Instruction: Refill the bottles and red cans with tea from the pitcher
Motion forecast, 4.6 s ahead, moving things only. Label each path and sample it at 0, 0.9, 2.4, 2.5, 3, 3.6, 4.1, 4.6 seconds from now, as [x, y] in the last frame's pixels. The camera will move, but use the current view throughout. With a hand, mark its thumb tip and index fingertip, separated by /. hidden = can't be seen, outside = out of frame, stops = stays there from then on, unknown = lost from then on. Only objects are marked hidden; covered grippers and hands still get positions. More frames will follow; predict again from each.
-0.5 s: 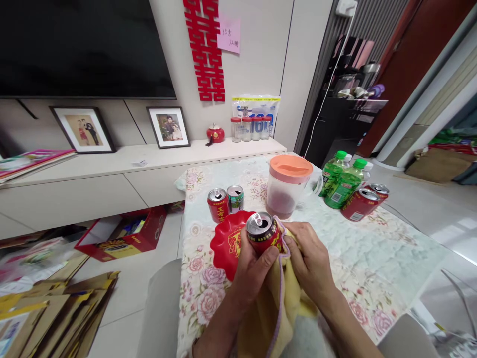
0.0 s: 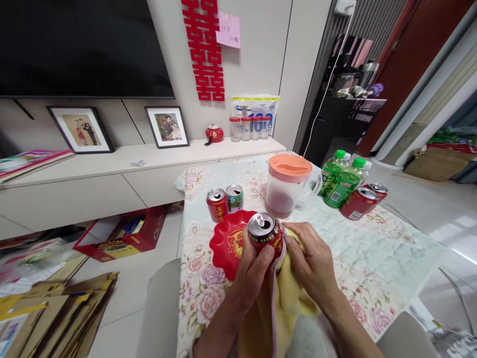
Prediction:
red drink can: [265, 238] [255, 237] [261, 239] [263, 238] [256, 237] [263, 239] [254, 237] [261, 234]
left hand: [270, 241]/[259, 217] [263, 241]/[244, 220] [271, 243]/[255, 223] [271, 243]/[256, 220] [255, 239]/[244, 217] [274, 246]/[260, 224] [259, 241]/[248, 221] [263, 237]/[252, 217]
right hand: [289, 236]/[280, 228] [278, 239]/[268, 234] [285, 247]/[279, 224] [286, 246]/[282, 222] [279, 241]/[267, 229] [288, 248]/[280, 225] [279, 243]/[267, 226] [284, 244]/[275, 226]

